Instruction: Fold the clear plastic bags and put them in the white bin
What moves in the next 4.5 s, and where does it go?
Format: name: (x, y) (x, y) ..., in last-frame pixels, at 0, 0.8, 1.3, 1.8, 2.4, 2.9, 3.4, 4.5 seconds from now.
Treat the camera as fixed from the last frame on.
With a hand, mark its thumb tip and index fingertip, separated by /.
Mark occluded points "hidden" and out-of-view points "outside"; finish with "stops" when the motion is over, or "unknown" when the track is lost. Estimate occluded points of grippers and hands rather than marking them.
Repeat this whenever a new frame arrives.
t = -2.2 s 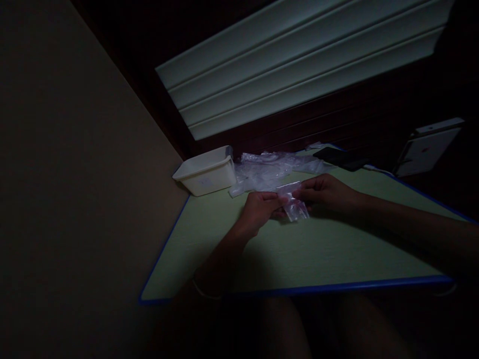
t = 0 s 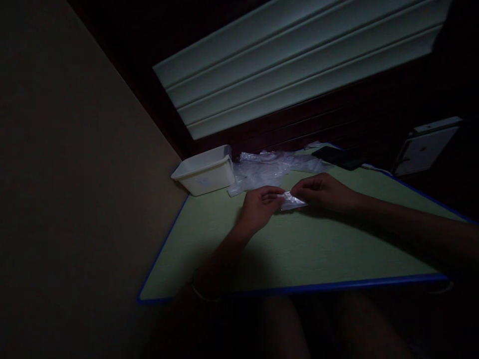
left hand: (287, 199)/(284, 191) (288, 197)/(288, 198) (289, 197)/(288, 198) (285, 195)/(284, 196) (296, 202)/(294, 201) (292, 206)/(292, 213) (280, 193)/(288, 198) (295, 203)/(293, 207)
right hand: (292, 194)/(292, 200) (292, 194)/(294, 202) (290, 198)/(292, 207) (290, 199)/(293, 208) (293, 195)/(293, 203) (296, 187)/(298, 196) (299, 206)/(285, 199) (291, 189)/(293, 195)

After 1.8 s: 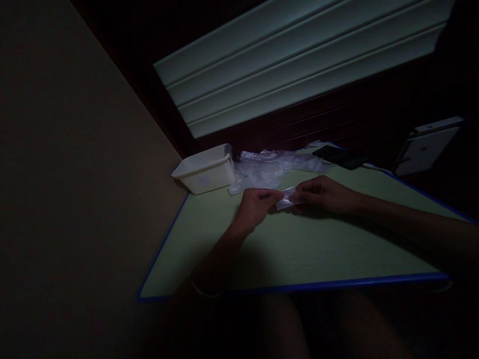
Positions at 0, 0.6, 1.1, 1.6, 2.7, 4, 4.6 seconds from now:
left hand: (286, 194)/(285, 195) (297, 201)/(294, 200) (293, 205)/(292, 212) (281, 192)/(288, 197) (295, 201)/(294, 206) (296, 198)/(298, 203) (292, 199)/(293, 202)
right hand: (291, 198)/(294, 207) (294, 194)/(294, 202) (297, 186)/(299, 195) (300, 205)/(286, 198) (292, 188)/(294, 194) (295, 182)/(298, 186) (291, 195)/(294, 196)

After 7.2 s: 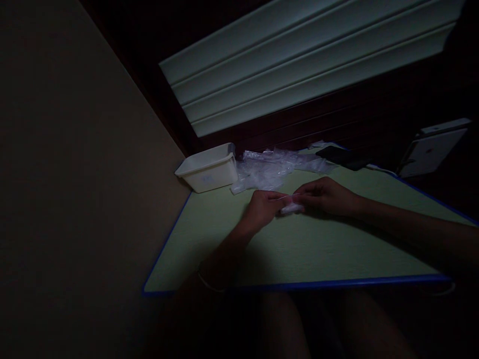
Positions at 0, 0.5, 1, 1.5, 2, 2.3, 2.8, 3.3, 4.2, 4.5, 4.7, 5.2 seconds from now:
small folded clear plastic bag: (292, 205) (292, 199) stops
left hand: (292, 198)/(292, 200) (287, 196)/(287, 198) (292, 196)/(291, 201) (290, 195)/(290, 200) (289, 196)/(291, 196) (289, 196)/(290, 199) (287, 196)/(289, 197) (284, 196)/(287, 192) (283, 196)/(286, 193) stops
right hand: (294, 200)/(294, 205) (296, 194)/(297, 200) (293, 194)/(297, 203) (293, 193)/(298, 203) (294, 193)/(298, 202) (293, 193)/(298, 202) (293, 193)/(300, 202) (297, 191)/(294, 195) (302, 190)/(296, 192) (297, 195)/(294, 195) (295, 195)/(290, 188) (295, 195)/(293, 196)

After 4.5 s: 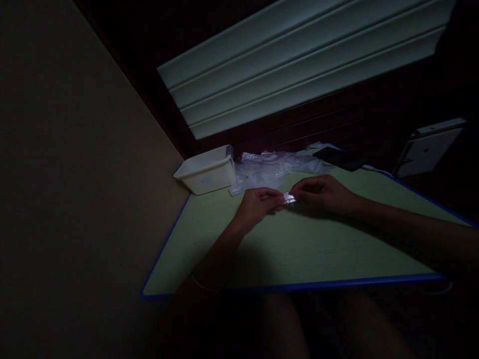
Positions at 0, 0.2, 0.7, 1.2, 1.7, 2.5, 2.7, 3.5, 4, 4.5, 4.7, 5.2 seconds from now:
small folded clear plastic bag: (289, 199) (287, 196) (288, 197) (287, 195) (287, 195) (288, 185) (288, 185) (289, 183) (294, 192) (299, 196) (298, 206) (297, 219)
left hand: (286, 199)/(282, 196) (285, 198)/(280, 192) (284, 198)/(281, 194) (284, 197)/(280, 195) (282, 197)/(279, 195) (284, 190)/(283, 190) (284, 189)/(283, 188) (281, 188)/(279, 189) (293, 193)/(290, 194) (297, 198)/(292, 196) (300, 198)/(299, 201) (306, 203)/(314, 221)
right hand: (294, 196)/(292, 196) (293, 196)/(287, 189) (292, 196)/(291, 197) (294, 192)/(293, 194) (294, 191)/(293, 194) (292, 204)/(276, 179) (295, 197)/(278, 176) (301, 183)/(288, 163) (301, 175)/(308, 192) (300, 179)/(311, 196) (295, 189)/(303, 205) (292, 199)/(306, 216)

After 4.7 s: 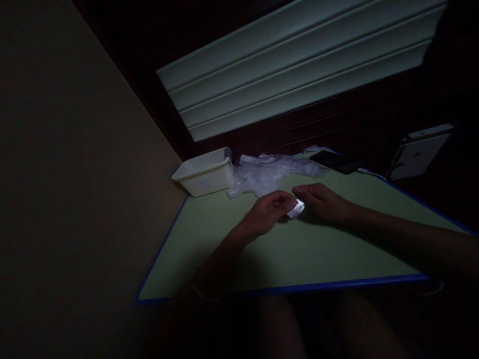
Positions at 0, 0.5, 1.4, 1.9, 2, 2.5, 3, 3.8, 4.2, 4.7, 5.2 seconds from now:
small folded clear plastic bag: (296, 208) (294, 221) (300, 214) (302, 210) (302, 210) (304, 199) (298, 203) (297, 203) (298, 200) (298, 205) (299, 204)
left hand: (297, 201)/(296, 204) (303, 206)/(311, 223) (304, 210)/(312, 224) (301, 210)/(309, 226) (301, 210)/(308, 226) (295, 208)/(300, 224) (294, 202)/(294, 208) (296, 203)/(296, 217) (295, 203)/(295, 216) (300, 205)/(300, 219) (299, 205)/(299, 218)
right hand: (293, 191)/(300, 207) (290, 201)/(303, 219) (293, 196)/(305, 217) (294, 192)/(308, 210) (294, 192)/(308, 209) (302, 181)/(316, 196) (299, 186)/(312, 200) (298, 186)/(312, 200) (303, 178)/(313, 195) (295, 188)/(302, 213) (295, 188)/(303, 209)

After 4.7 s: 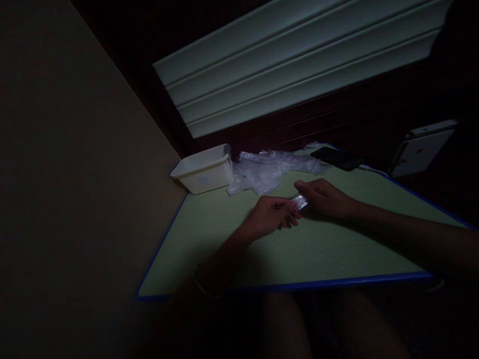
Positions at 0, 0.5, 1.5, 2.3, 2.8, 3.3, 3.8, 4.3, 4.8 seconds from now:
small folded clear plastic bag: (299, 202) (299, 202) (299, 199) (299, 198) (299, 202) (294, 214) (299, 208) (301, 204) (299, 195)
left hand: (300, 202)/(300, 216) (299, 202)/(299, 215) (296, 201)/(297, 215) (295, 201)/(296, 214) (298, 202)/(299, 214) (297, 200)/(307, 212) (292, 199)/(305, 217) (292, 201)/(303, 218) (290, 196)/(292, 202)
right hand: (295, 185)/(302, 210) (295, 185)/(304, 207) (300, 178)/(311, 197) (302, 174)/(315, 192) (297, 185)/(306, 202) (292, 195)/(305, 213) (294, 191)/(304, 211) (297, 189)/(307, 207) (301, 180)/(313, 195)

